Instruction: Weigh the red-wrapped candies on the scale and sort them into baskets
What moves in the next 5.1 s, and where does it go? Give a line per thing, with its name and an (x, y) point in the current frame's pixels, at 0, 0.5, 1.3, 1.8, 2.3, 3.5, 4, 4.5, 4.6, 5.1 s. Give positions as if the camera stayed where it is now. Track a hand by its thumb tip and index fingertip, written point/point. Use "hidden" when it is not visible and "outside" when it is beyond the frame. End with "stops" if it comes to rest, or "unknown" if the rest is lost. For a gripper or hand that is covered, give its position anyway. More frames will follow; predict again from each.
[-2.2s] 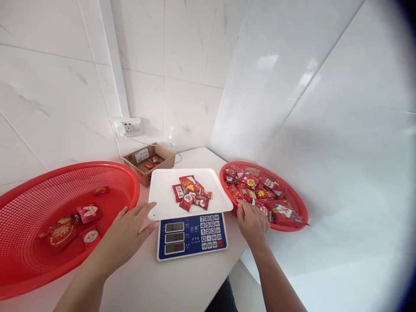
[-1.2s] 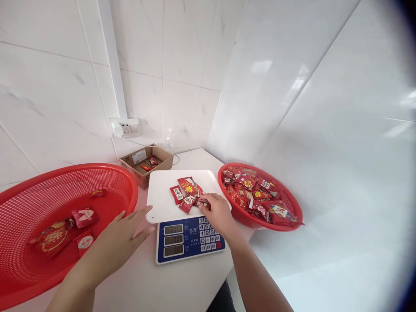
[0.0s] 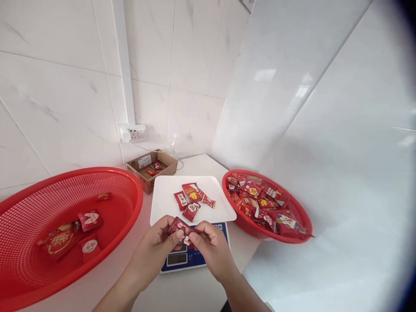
dark red candy with white emblem: (191, 211) (189, 213) (181, 225) (181, 227) (200, 211) hidden (195, 215) stops
dark red candy with pale print: (181, 231) (160, 219) (175, 240) (175, 238) (163, 220) (159, 219) (159, 218) (160, 219) (159, 219) (174, 230)
left hand: (185, 227)/(184, 233) (159, 208)/(159, 206) (174, 215)/(187, 218) (181, 220)/(181, 231) (166, 212)/(164, 201) (162, 211)/(162, 205) (161, 211)/(161, 204) (163, 213)/(163, 206) (163, 212)/(163, 205) (181, 234)/(172, 199)
right hand: (190, 231)/(194, 241) (201, 215)/(185, 209) (198, 230)/(182, 234) (190, 230)/(188, 214) (206, 206)/(201, 204) (179, 205)/(181, 200) (187, 197)/(187, 190) (198, 191)/(191, 182) (197, 189)/(191, 180) (176, 229)/(171, 214)

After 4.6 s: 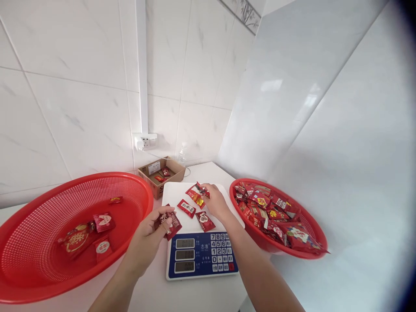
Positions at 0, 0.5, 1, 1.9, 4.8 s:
dark red candy with pale print: (170, 223) (183, 234) (212, 212) stops
left hand: (174, 216)/(173, 210) (191, 238)/(181, 204) (184, 228)/(177, 202) (183, 229)/(183, 209) unknown
right hand: (205, 195)/(199, 187) (186, 234)/(181, 219) (213, 206)/(209, 199) (209, 216)/(207, 206) (244, 218)/(243, 208)

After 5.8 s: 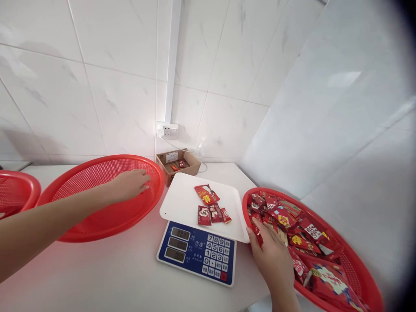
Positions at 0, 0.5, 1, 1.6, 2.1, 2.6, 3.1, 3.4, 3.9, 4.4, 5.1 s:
small red candy with white rectangular label: (158, 203) (113, 203) stops
wide red candy packet with yellow print: (207, 194) (207, 194) (207, 194) (207, 194) (207, 194) (207, 194) (199, 192) (199, 192) (165, 212) (131, 199) (131, 199)
dark red candy with white emblem: (204, 215) (208, 215) (172, 217) (125, 219) stops
dark red candy with pale print: (215, 212) (215, 212) (215, 212) (212, 212) (130, 199) (130, 199) (130, 199) (130, 199) (130, 199) hidden hidden
small red candy with gold edges: (226, 215) (226, 215) (226, 215) (226, 215) (226, 215) (214, 206) (82, 207) stops
right hand: (249, 230)/(253, 219) (250, 230)/(253, 220) (250, 230)/(252, 221) (214, 216)/(211, 207) (176, 197)/(178, 182) (210, 207)/(206, 202) (192, 198)/(192, 187) (196, 199)/(192, 193) (168, 204)/(169, 195) (165, 187)/(171, 177) (266, 236)/(264, 226)

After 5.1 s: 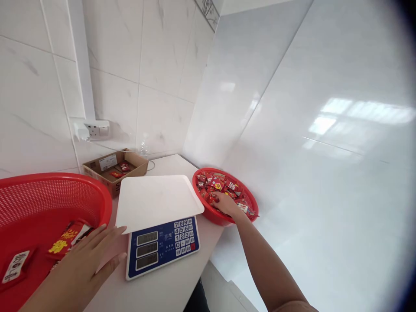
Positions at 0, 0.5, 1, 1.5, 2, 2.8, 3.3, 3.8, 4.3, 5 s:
long red packet with gold characters: hidden hidden (158, 198) (151, 202) stops
dark red candy with white picture: hidden hidden hidden hidden hidden hidden hidden (185, 203) (173, 204) (173, 204)
left hand: (118, 252)/(121, 230) (115, 250)/(120, 228) (117, 253)/(124, 230) (117, 256)/(126, 231) (114, 257)/(123, 232) (114, 253)/(118, 228) (118, 250)/(124, 228) (122, 249)/(128, 230) (127, 251)/(134, 231) (151, 250)/(151, 228)

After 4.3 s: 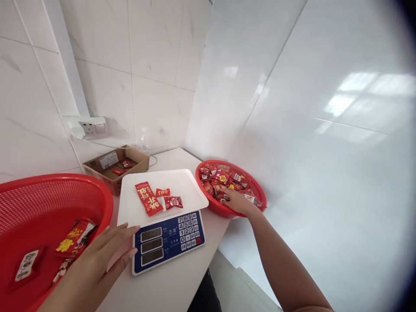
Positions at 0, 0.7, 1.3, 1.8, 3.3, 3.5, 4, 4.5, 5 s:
red packet with large white label: hidden (205, 206) (147, 243) (127, 230) (150, 216) (159, 188) (155, 193) stops
red candy with white round logo: hidden (203, 193) (171, 219) (186, 190) (178, 188) stops
left hand: (128, 250)/(136, 229) (151, 250)/(152, 226) (152, 237)/(151, 219) (136, 230)/(133, 210) (135, 235)/(131, 216) (127, 231)/(125, 215) (103, 224)/(108, 211) (87, 223)/(102, 212) (89, 221)/(104, 212)
right hand: (223, 201)/(217, 189) (204, 195)/(202, 188) (173, 219)/(170, 206) (186, 194)/(182, 184) (159, 210)/(155, 205) (167, 187)/(163, 181) (178, 203)/(173, 198) (219, 197)/(220, 190) (220, 200)/(222, 195)

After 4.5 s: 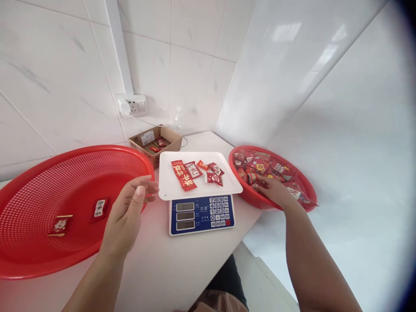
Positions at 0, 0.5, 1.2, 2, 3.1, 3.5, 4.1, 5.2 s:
red packet with large white label: (193, 170) (193, 170) (193, 170) (193, 170) (193, 170) (193, 170) (193, 170) (177, 204)
small dark red and white candy: hidden hidden hidden hidden (248, 161) (199, 170) (199, 180) (200, 179)
left hand: (142, 185)/(151, 179) (142, 183)/(151, 178) (143, 184)/(151, 181) (146, 186)/(150, 183) (152, 189)/(153, 186) (151, 188)/(155, 186) (157, 192)/(160, 188) (170, 196)/(171, 191)
right hand: (255, 184)/(256, 177) (255, 187)/(257, 183) (267, 184)/(261, 182) (266, 179)/(264, 179) (247, 160)/(245, 157) (198, 157)/(196, 152) (200, 179)/(195, 177) (180, 200)/(178, 195)

